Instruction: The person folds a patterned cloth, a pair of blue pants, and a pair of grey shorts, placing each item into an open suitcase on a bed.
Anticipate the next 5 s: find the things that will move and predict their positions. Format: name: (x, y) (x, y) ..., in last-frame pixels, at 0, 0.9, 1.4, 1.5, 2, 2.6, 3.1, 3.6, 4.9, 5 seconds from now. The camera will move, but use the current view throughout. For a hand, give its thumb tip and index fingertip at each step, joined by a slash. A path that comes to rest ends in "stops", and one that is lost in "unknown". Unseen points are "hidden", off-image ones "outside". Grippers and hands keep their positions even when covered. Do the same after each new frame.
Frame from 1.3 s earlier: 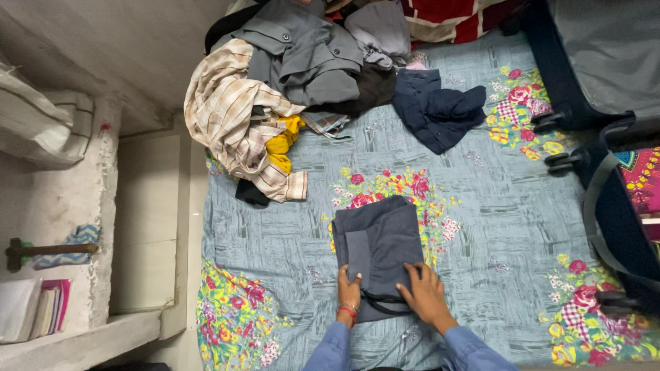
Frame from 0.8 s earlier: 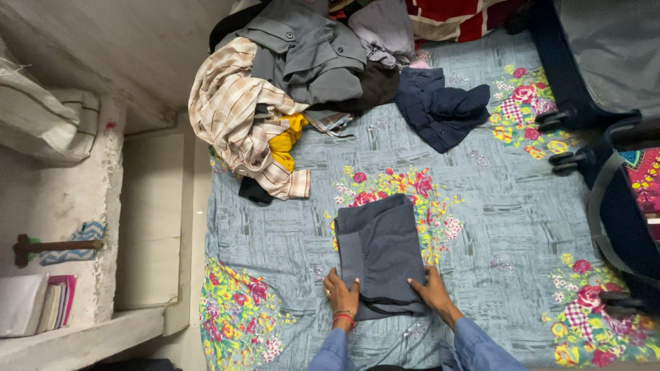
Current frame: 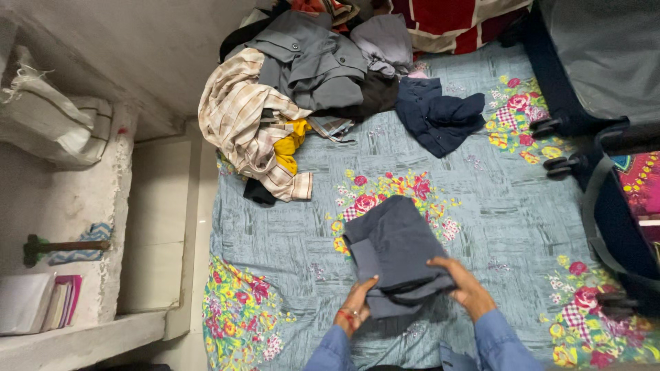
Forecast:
folded grey shorts: (398, 256) (402, 257) (402, 258) (398, 258) (404, 259) (415, 272) (428, 278) (484, 288) outside outside
left hand: (375, 277)/(377, 283) (380, 291)/(381, 293) (376, 274)/(350, 264) (375, 260)/(351, 245) (381, 228)/(367, 200) (389, 261)/(372, 252) (399, 263)/(392, 256) (453, 269)/(449, 262) (650, 279)/(629, 267) outside/(639, 257)
right hand: (430, 262)/(429, 260) (405, 299)/(413, 286) (427, 283)/(427, 310) (422, 284)/(421, 310) (417, 276)/(421, 289) (446, 274)/(446, 274) (468, 269)/(469, 269) (536, 285)/(536, 284) outside outside

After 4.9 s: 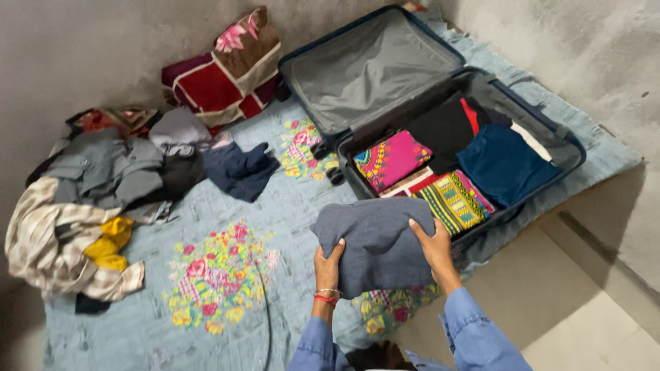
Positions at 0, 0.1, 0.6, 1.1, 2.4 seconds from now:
folded grey shorts: (377, 245) (378, 235) (395, 203) (454, 164) (458, 120)
left hand: (341, 240)/(340, 236) (343, 230)/(342, 226) (364, 198)/(361, 195) (422, 163)/(414, 165) (460, 130)/(432, 118)
right hand: (412, 222)/(419, 217) (412, 215)/(420, 211) (431, 182)/(437, 177) (483, 134)/(485, 135) (461, 120)/(462, 101)

